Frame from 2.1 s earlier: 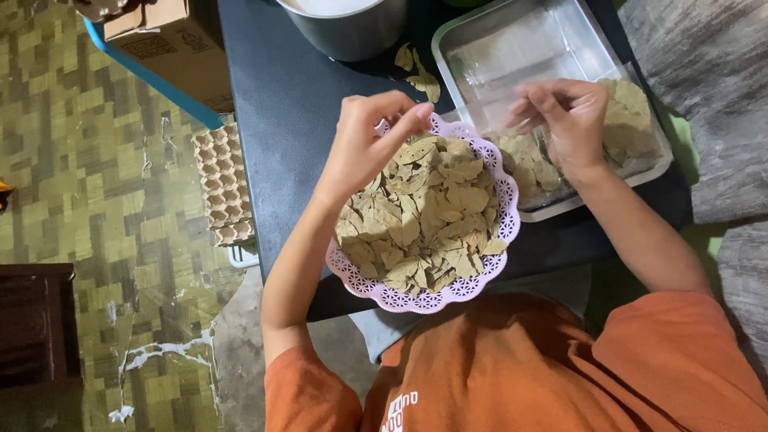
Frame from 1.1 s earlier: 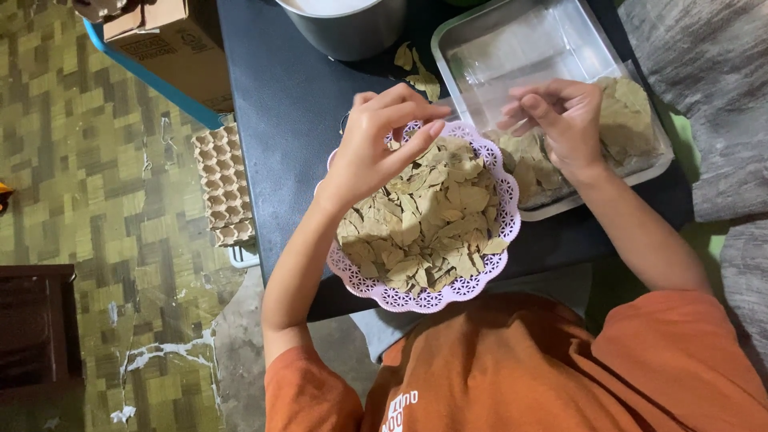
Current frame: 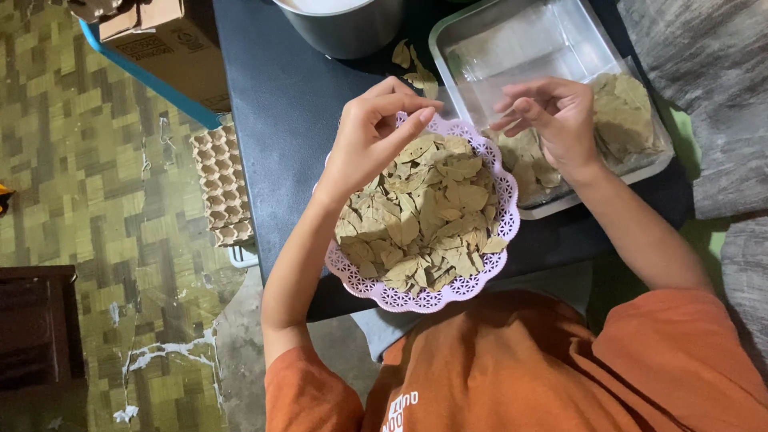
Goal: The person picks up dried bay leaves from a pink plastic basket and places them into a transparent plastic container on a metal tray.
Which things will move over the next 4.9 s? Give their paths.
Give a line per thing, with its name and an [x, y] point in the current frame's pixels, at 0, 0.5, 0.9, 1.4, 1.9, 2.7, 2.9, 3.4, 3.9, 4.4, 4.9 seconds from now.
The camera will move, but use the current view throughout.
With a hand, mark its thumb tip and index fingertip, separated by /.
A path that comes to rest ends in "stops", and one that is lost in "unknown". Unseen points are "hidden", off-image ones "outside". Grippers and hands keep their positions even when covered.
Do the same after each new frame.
small clear plastic bag: [487, 106] [490, 114] [493, 137] [492, 148] [496, 146] [478, 130] [483, 125] [486, 122] stops
left hand: [434, 114]/[445, 108] [442, 138]/[464, 123] [457, 159]/[481, 136] [461, 173]/[481, 153] [462, 171]/[486, 152] [412, 139]/[415, 133] [406, 141]/[398, 141] [346, 156]/[375, 156] [362, 174]/[386, 162] [364, 185]/[369, 160] [366, 190]/[375, 156]
right hand: [518, 100]/[508, 100] [512, 101]/[503, 102] [509, 117]/[484, 112] [502, 114]/[473, 129] [509, 132]/[468, 114] [502, 129]/[484, 113] [506, 121]/[488, 103] [506, 118]/[488, 100] [505, 121]/[484, 103] [505, 121]/[484, 104] [509, 117]/[485, 103]

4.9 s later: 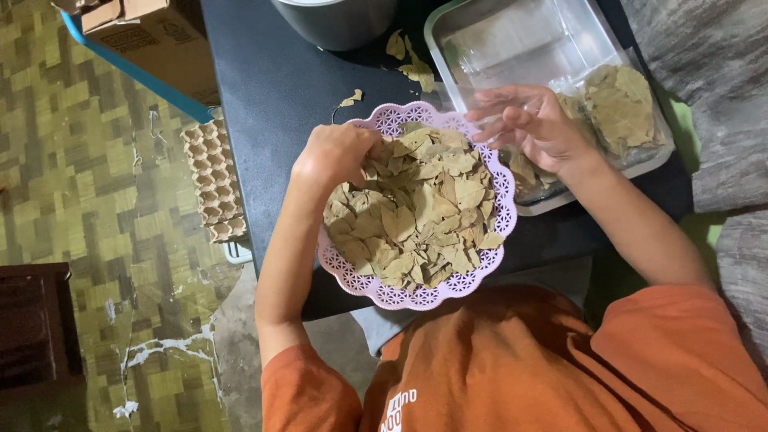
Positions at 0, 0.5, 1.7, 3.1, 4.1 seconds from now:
left hand: [361, 186]/[369, 151] [371, 196]/[377, 136] [416, 195]/[420, 144] [383, 218]/[399, 198] [415, 154]/[416, 127]

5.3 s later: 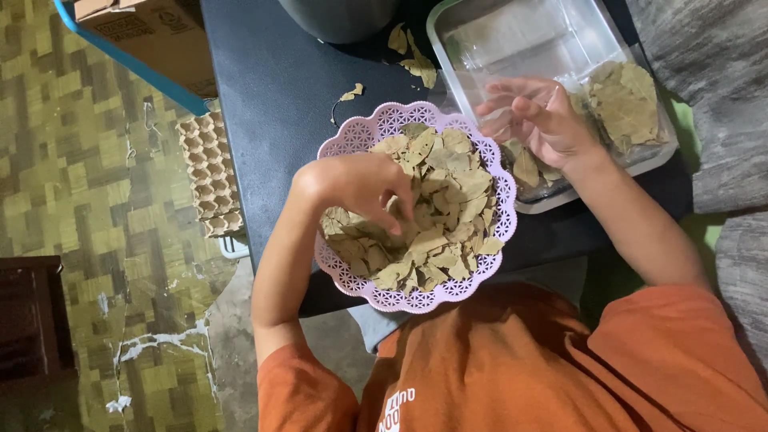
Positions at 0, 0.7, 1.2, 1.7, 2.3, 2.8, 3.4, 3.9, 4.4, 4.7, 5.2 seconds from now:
small clear plastic bag: [494, 108] [492, 108] [491, 112] [490, 111] [485, 115] [484, 117] [479, 125] [481, 125] stops
dried bay leaf: hidden hidden hidden hidden [403, 104] [388, 103] [455, 136] [460, 128] [471, 132] [484, 134] [493, 141]
left hand: [398, 235]/[410, 226] [408, 181]/[411, 174] [415, 173]/[433, 130] [408, 131]/[398, 137] [369, 101]/[370, 113] [354, 100]/[353, 110] [425, 116]/[436, 105] [436, 145]/[438, 106] [442, 142]/[447, 115] [447, 147]/[460, 129] [449, 155]/[473, 145]
right hand: [509, 106]/[490, 92] [509, 106]/[490, 93] [508, 111]/[486, 95] [508, 110]/[487, 92] [508, 115]/[489, 94] [508, 120]/[488, 94] [506, 125]/[483, 105] stops

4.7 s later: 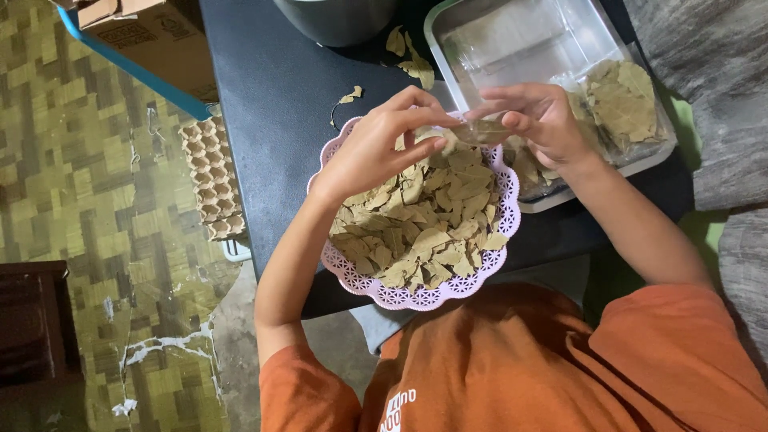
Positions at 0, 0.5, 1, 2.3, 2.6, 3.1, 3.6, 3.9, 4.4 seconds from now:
pink plastic basket of bay leaves: [415, 208] [415, 208] [415, 208] [411, 203] [400, 188] stops
dried bay leaf: [482, 131] [492, 138] [488, 129] [495, 118] stops
dried bay leaf: hidden hidden hidden hidden hidden hidden hidden [429, 159] [412, 134]
left hand: [446, 144]/[459, 127] [448, 153]/[472, 142] [440, 136]/[463, 135] [341, 128]/[343, 123] [329, 119]/[329, 107] [417, 204]/[434, 179] [410, 199]/[421, 187] [407, 162]/[403, 164] [398, 128]/[393, 132]
right hand: [505, 122]/[487, 94] [504, 123]/[482, 100] [502, 121]/[473, 103] [507, 108]/[500, 103] stops

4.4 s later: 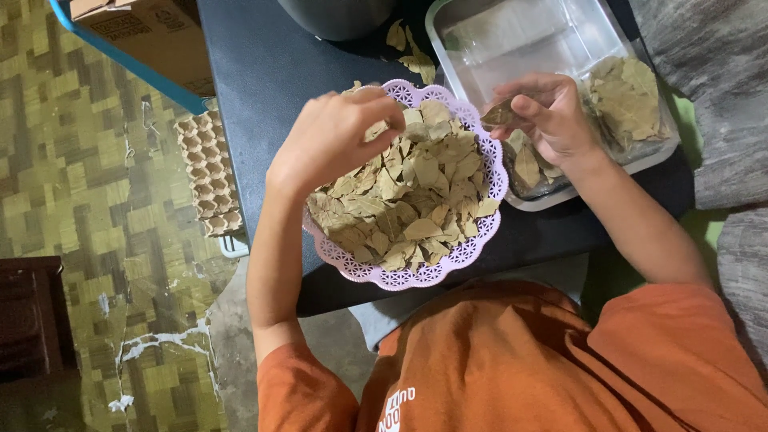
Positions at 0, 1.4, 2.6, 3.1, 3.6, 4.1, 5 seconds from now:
dried bay leaf: [499, 115] [495, 120] [498, 130] [496, 137] [483, 147] [486, 142] hidden
dried bay leaf: [414, 131] [438, 100] [472, 123] [486, 115] [500, 119] [516, 108] [520, 112]
left hand: [400, 124]/[395, 128] [419, 104]/[412, 100] [454, 130]/[450, 123] [462, 133]/[457, 119] [470, 145]/[469, 127] [465, 137]/[484, 124] [473, 149]/[497, 135]
right hand: [512, 105]/[503, 94] [506, 111]/[497, 102] [503, 112]/[501, 106] [499, 122]/[495, 120] [489, 138]/[482, 138] [497, 124]/[489, 125] [496, 132]/[485, 134]

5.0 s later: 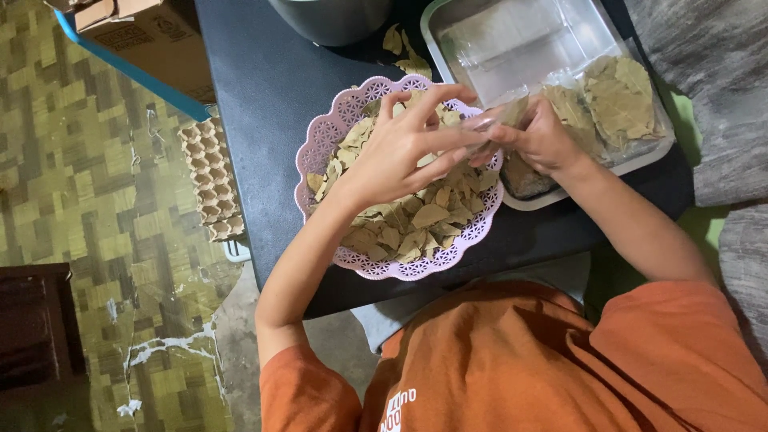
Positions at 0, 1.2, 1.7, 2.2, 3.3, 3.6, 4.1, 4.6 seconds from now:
dried bay leaf: [515, 113] [515, 116] [518, 114] [517, 114] [524, 103] [529, 95] stops
left hand: [467, 151]/[491, 136] [469, 159]/[484, 155] [470, 163]/[478, 158] [468, 163]/[481, 156] [436, 142]/[429, 140] [396, 128]/[398, 99] [350, 170]/[344, 147] [345, 158]/[342, 143]
right hand: [492, 134]/[481, 135] [491, 135]/[491, 146] [493, 134]/[478, 136] [491, 133]/[484, 142] [498, 115]/[500, 119] [500, 106]/[496, 111] stops

